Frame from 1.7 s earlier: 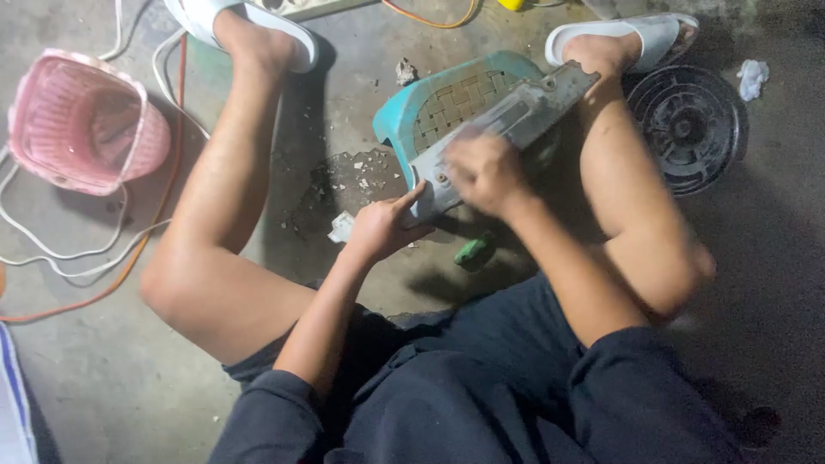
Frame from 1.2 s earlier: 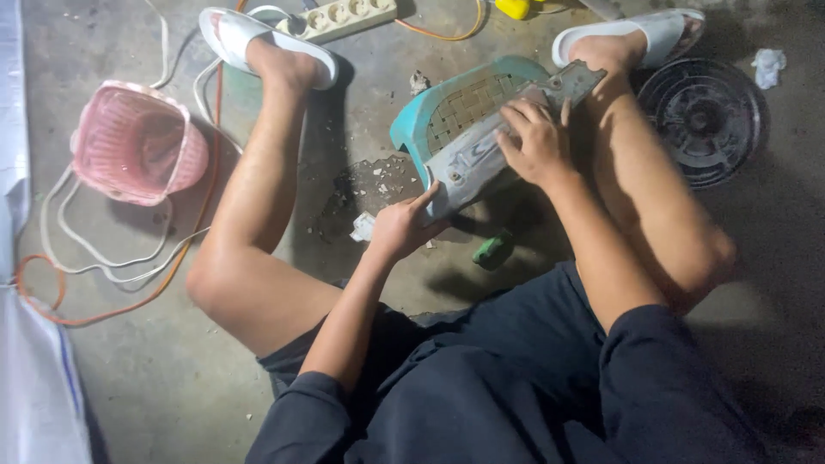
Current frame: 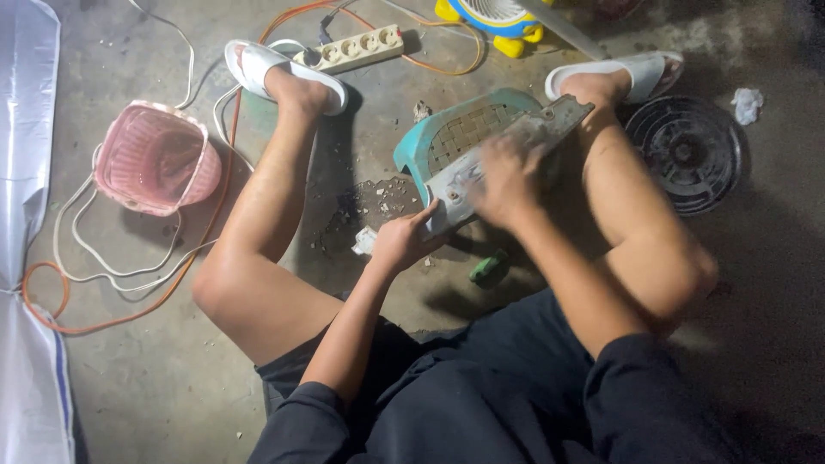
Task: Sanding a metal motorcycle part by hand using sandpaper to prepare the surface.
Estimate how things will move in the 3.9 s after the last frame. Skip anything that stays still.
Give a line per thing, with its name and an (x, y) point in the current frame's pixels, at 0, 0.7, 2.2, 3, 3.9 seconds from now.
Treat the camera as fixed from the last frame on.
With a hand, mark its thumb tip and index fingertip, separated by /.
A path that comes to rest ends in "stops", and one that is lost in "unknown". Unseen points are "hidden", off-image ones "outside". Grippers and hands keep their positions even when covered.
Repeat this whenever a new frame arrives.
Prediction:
small piece of sandpaper: (500, 153) (530, 127) (516, 131) (522, 132) (525, 132)
right hand: (463, 177)/(481, 139) (490, 148)/(510, 124) (487, 165)/(494, 125) (494, 162)/(502, 126) (479, 165)/(503, 129)

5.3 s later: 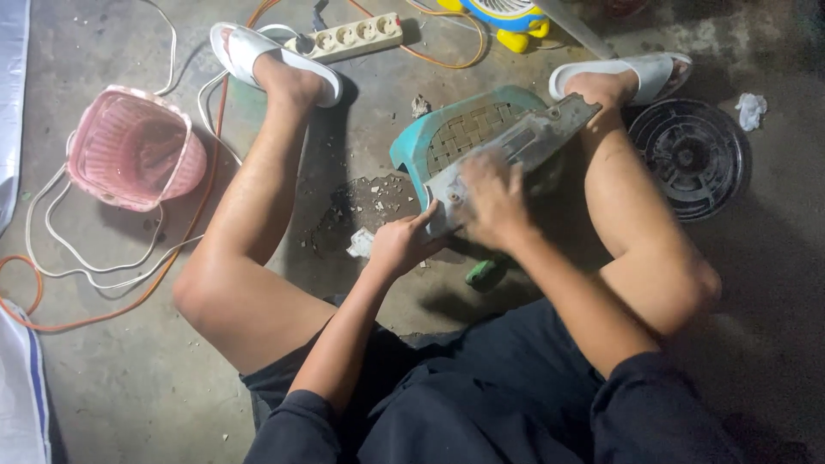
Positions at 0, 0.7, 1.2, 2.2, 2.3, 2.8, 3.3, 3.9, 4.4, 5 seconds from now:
small piece of sandpaper: (486, 165) (501, 181) (496, 185) (537, 142) (496, 175) (484, 182) (527, 151) (520, 153) (491, 174) (541, 134)
right hand: (465, 218)/(463, 165) (458, 232)/(482, 176) (454, 224)/(475, 180) (485, 165)/(523, 134) (448, 218)/(479, 171) (439, 225)/(463, 179) (479, 177)/(509, 142) (473, 184)/(502, 148) (441, 223)/(468, 173) (497, 160)/(526, 127)

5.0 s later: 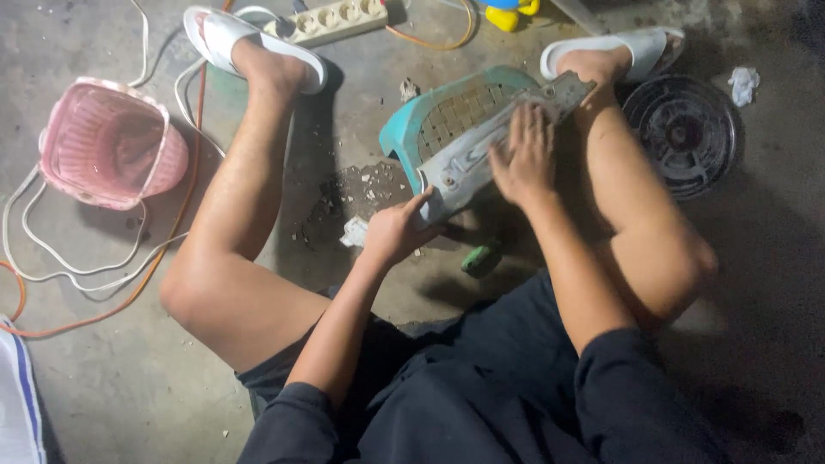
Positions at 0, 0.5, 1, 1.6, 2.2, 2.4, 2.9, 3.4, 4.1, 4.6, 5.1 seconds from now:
small piece of sandpaper: (532, 116) (529, 107) (504, 133) (517, 114) (539, 100) (492, 137) (533, 104) (518, 106) (527, 104) (503, 127) (535, 96)
right hand: (488, 143)/(517, 108) (479, 136)/(515, 95) (454, 160)/(480, 126) (460, 137)/(495, 107) (486, 118)/(516, 90) (443, 181)/(467, 136) (491, 142)/(509, 95) (465, 138)/(500, 100) (468, 129)/(509, 97) (452, 155)/(482, 120) (481, 115)/(520, 84)

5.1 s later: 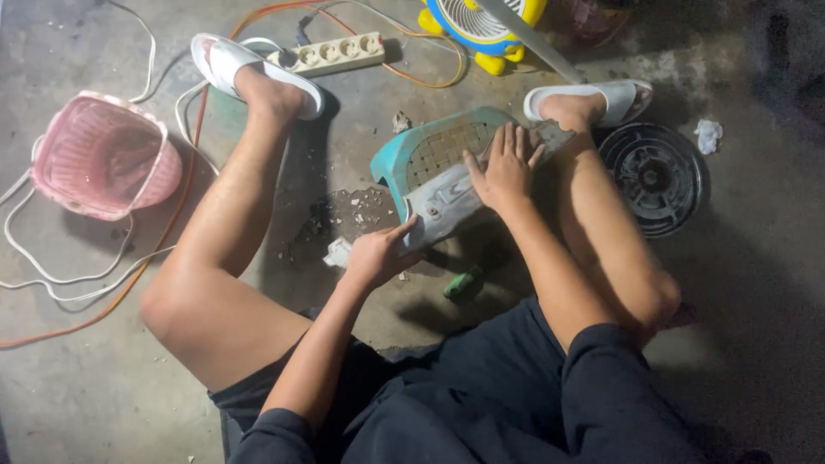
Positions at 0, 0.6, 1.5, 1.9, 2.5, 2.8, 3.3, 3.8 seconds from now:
small piece of sandpaper: (514, 139) (474, 172) (517, 139) (519, 142) (494, 158) (475, 174) (508, 148) (516, 141)
right hand: (465, 154)/(501, 128) (428, 204)/(452, 163) (469, 154)/(504, 128) (472, 157)/(506, 132) (449, 191)/(478, 146) (428, 207)/(456, 166) (466, 166)/(496, 134) (468, 155)/(503, 130)

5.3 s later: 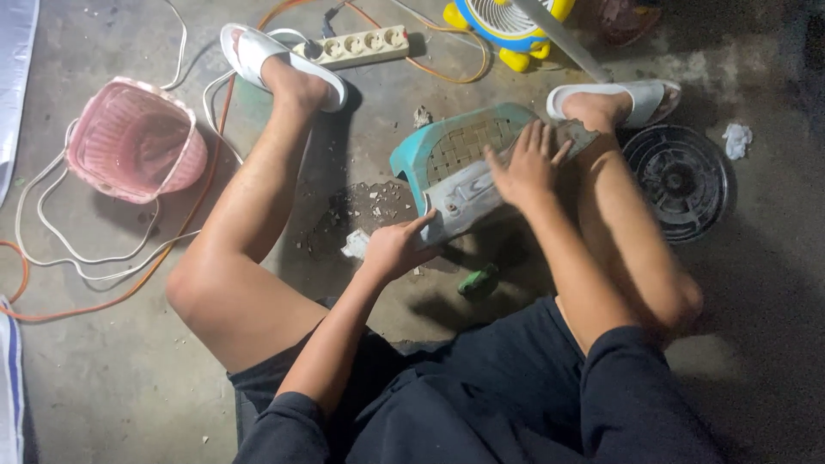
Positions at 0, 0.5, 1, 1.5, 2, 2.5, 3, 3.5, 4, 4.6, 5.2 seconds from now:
small piece of sandpaper: (540, 137) (507, 161) (544, 138) (496, 169) (524, 150) (540, 140) (496, 169) (530, 147) (532, 143) (494, 172) (535, 141)
right hand: (486, 148)/(526, 125) (450, 182)/(494, 152) (489, 144)/(534, 125) (441, 191)/(481, 159) (470, 165)/(510, 140) (483, 147)/(531, 129) (443, 192)/(481, 161) (475, 161)/(517, 133) (479, 158)/(523, 130) (442, 192)/(479, 162) (481, 146)/(526, 127)

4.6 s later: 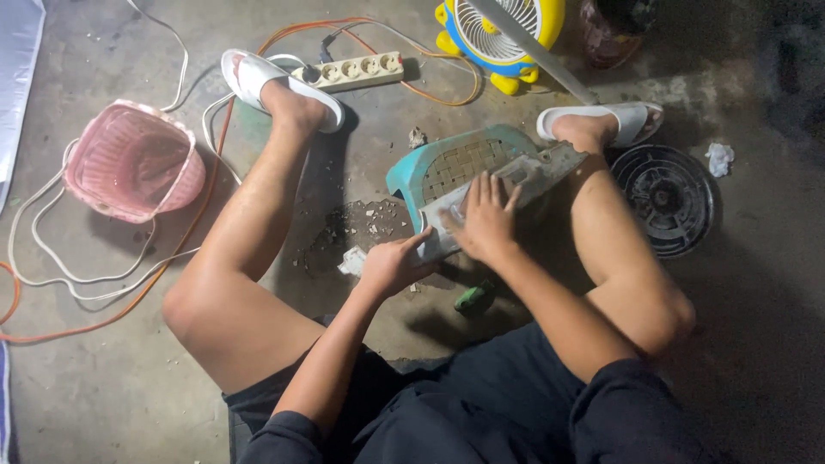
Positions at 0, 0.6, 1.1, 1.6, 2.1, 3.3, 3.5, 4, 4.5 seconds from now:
small piece of sandpaper: (490, 188) (528, 159) (506, 173) (484, 186) (493, 181) (523, 168) (504, 182) (534, 168) (532, 170)
right hand: (440, 208)/(475, 179) (476, 164)/(519, 145) (457, 188)/(495, 157) (433, 205)/(465, 177) (445, 205)/(480, 168) (471, 179)/(510, 157) (451, 203)/(489, 175) (484, 178)/(524, 158) (482, 184)/(520, 159)

